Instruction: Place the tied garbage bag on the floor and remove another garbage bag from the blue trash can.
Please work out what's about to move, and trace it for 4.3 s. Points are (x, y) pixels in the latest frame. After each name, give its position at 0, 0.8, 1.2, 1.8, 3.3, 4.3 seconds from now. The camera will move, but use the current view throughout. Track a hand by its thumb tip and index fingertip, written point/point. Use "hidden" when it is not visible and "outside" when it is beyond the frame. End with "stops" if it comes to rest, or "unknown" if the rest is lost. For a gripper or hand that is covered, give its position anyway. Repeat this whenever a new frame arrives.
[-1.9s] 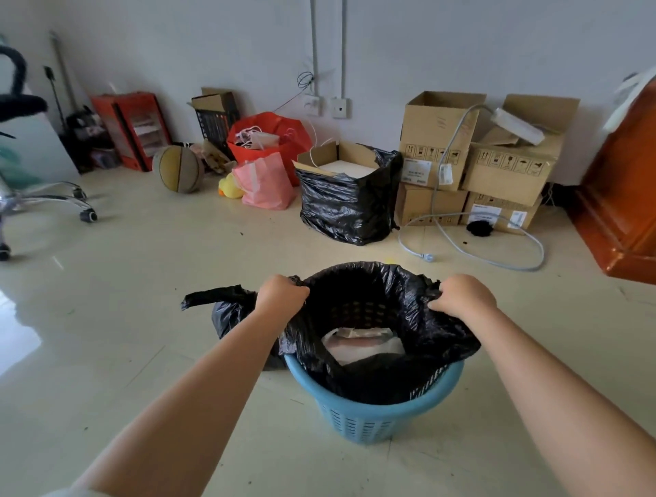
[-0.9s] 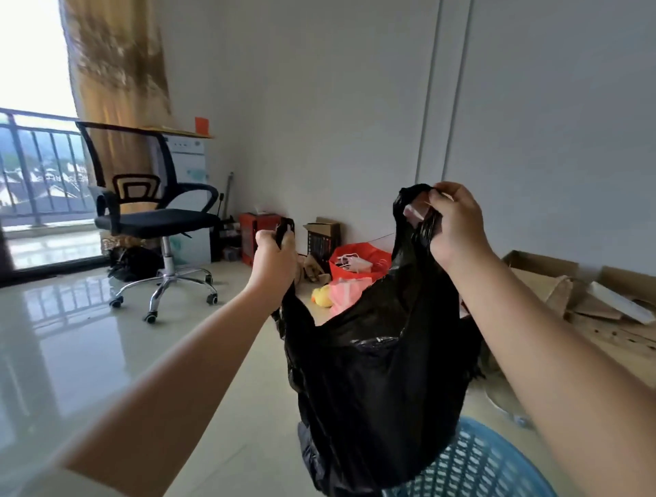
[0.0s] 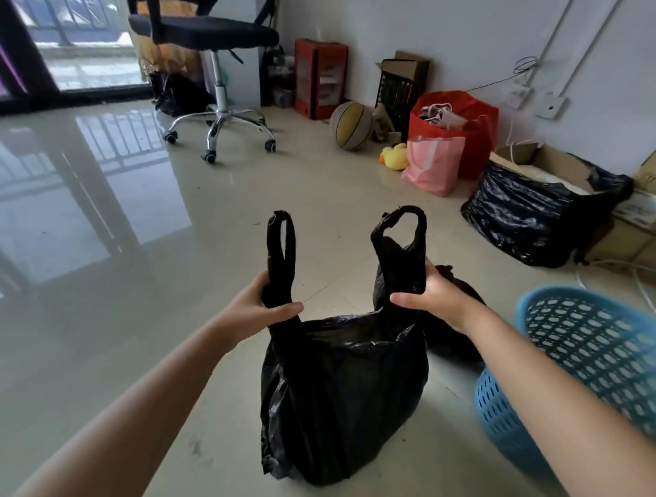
black garbage bag: (343, 395) (333, 391) (352, 374) (328, 410) (333, 407) (335, 405)
left hand: (310, 311)/(298, 282) (236, 339)/(239, 326) (252, 312)/(258, 325) (275, 343)/(283, 349) (265, 340)/(275, 344) (298, 347)/(289, 331)
right hand: (384, 300)/(390, 253) (346, 269)/(349, 286) (404, 274)/(400, 280) (306, 324)/(308, 339) (324, 327)/(333, 342) (322, 331)/(317, 330)

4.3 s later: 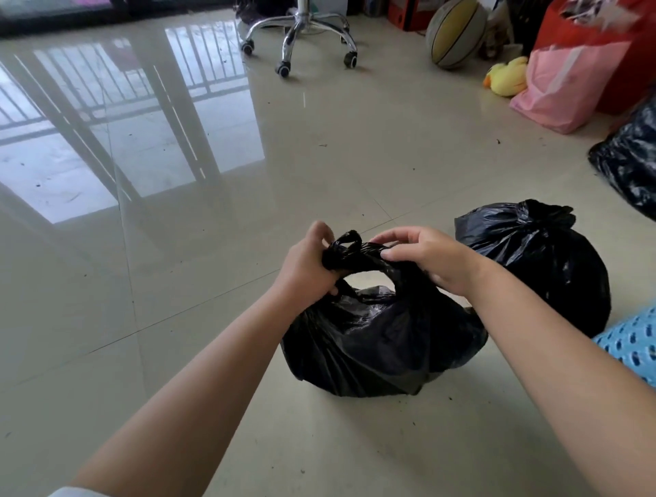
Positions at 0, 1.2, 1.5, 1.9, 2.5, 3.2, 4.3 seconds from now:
black garbage bag: (377, 338) (357, 297) (364, 329) (356, 318) (366, 316) (353, 340) (344, 365)
left hand: (345, 267)/(336, 246) (294, 227)/(283, 259) (280, 278)/(262, 300) (214, 259)/(230, 271) (293, 261)/(309, 259) (278, 268)/(287, 276) (364, 315)/(327, 325)
right hand: (376, 253)/(369, 248) (435, 203)/(455, 218) (441, 237)/(461, 254) (431, 259)/(460, 243) (383, 244)/(383, 249) (376, 262)/(374, 264) (367, 264)/(354, 257)

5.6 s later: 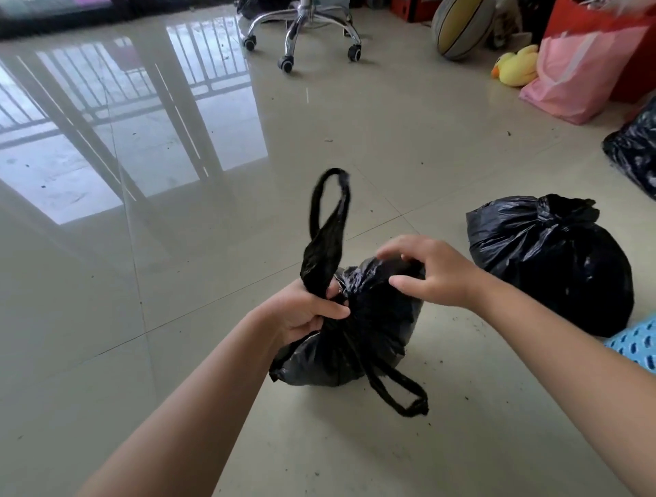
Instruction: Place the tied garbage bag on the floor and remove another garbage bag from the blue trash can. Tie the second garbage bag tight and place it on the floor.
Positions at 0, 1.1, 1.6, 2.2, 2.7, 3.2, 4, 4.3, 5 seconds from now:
black garbage bag: (354, 328) (387, 356) (381, 386) (383, 385) (366, 400) (386, 383) (434, 341) (451, 291) hidden
black garbage bag: (554, 261) (554, 261) (554, 261) (554, 261) (554, 261) (554, 261) (578, 259) (567, 241) hidden
left hand: (343, 319)/(328, 302) (331, 269)/(344, 272) (336, 313)/(332, 309) (342, 270)/(337, 289) (283, 294)/(272, 328) (327, 240)/(324, 259) (488, 151)/(458, 161) (467, 75)/(437, 98) unknown
right hand: (386, 278)/(369, 261) (374, 302)/(366, 311) (355, 341)/(389, 355) (369, 306)/(367, 309) (379, 369)/(392, 380) (423, 306)/(414, 297) (644, 181)/(636, 193) (609, 86)/(580, 100) unknown

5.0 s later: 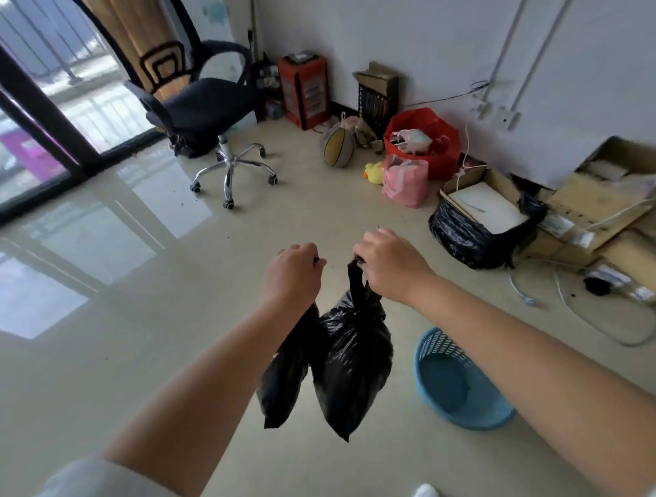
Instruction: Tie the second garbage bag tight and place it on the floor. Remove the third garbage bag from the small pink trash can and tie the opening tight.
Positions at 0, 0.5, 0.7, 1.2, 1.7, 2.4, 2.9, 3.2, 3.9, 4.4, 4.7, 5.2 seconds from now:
black garbage bag: (287, 369) (425, 399) outside hidden hidden hidden hidden hidden hidden hidden hidden hidden
black garbage bag: (352, 361) outside outside hidden hidden hidden hidden hidden hidden hidden hidden hidden
left hand: (319, 253)/(310, 257) outside unknown
right hand: (362, 252)/(357, 248) outside unknown

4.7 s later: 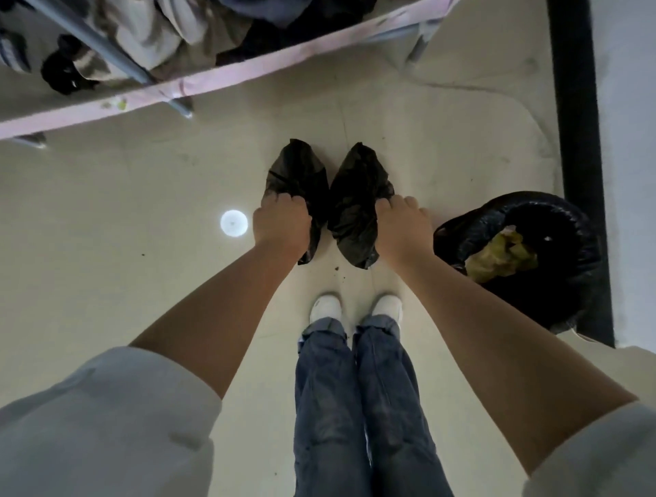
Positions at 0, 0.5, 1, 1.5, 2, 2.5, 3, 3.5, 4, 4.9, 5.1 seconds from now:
black garbage bag: (297, 190) (294, 204) stops
black garbage bag with food scraps: (518, 261) (518, 261) (518, 261) (514, 270) (514, 259) (509, 257) (511, 251) (510, 256) (498, 252) (506, 247) (507, 255)
left hand: (303, 211)/(291, 201) (449, 260)/(433, 241) (533, 372)/(518, 344) (490, 324)/(470, 316) (501, 324)/(484, 308) (500, 313)/(489, 301) (468, 297)/(459, 299) (510, 303)/(515, 287) (430, 280)/(440, 293) (466, 251)/(445, 239) (472, 248)/(459, 234)
right hand: (386, 223)/(381, 203) (503, 252)/(509, 227) (593, 377)/(593, 363) (502, 339)/(519, 335) (523, 302)/(535, 314) (581, 311)/(593, 297) (533, 318)/(530, 312) outside (582, 275)/(572, 261) (628, 264)/(629, 257) outside/(649, 266)

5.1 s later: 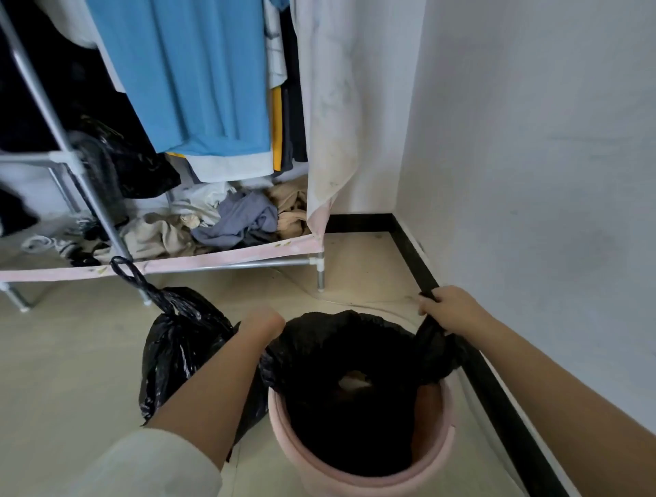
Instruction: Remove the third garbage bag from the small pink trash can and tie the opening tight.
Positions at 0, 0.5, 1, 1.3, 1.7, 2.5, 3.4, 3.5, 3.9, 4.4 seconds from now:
black garbage bag with food scraps: (357, 387) (342, 345) (156, 306) outside outside outside outside outside outside outside
left hand: (271, 315)/(271, 317) (258, 226)/(250, 220) outside outside outside outside outside outside outside outside
right hand: (417, 298)/(421, 319) (369, 154)/(365, 173) outside outside outside outside outside outside outside outside

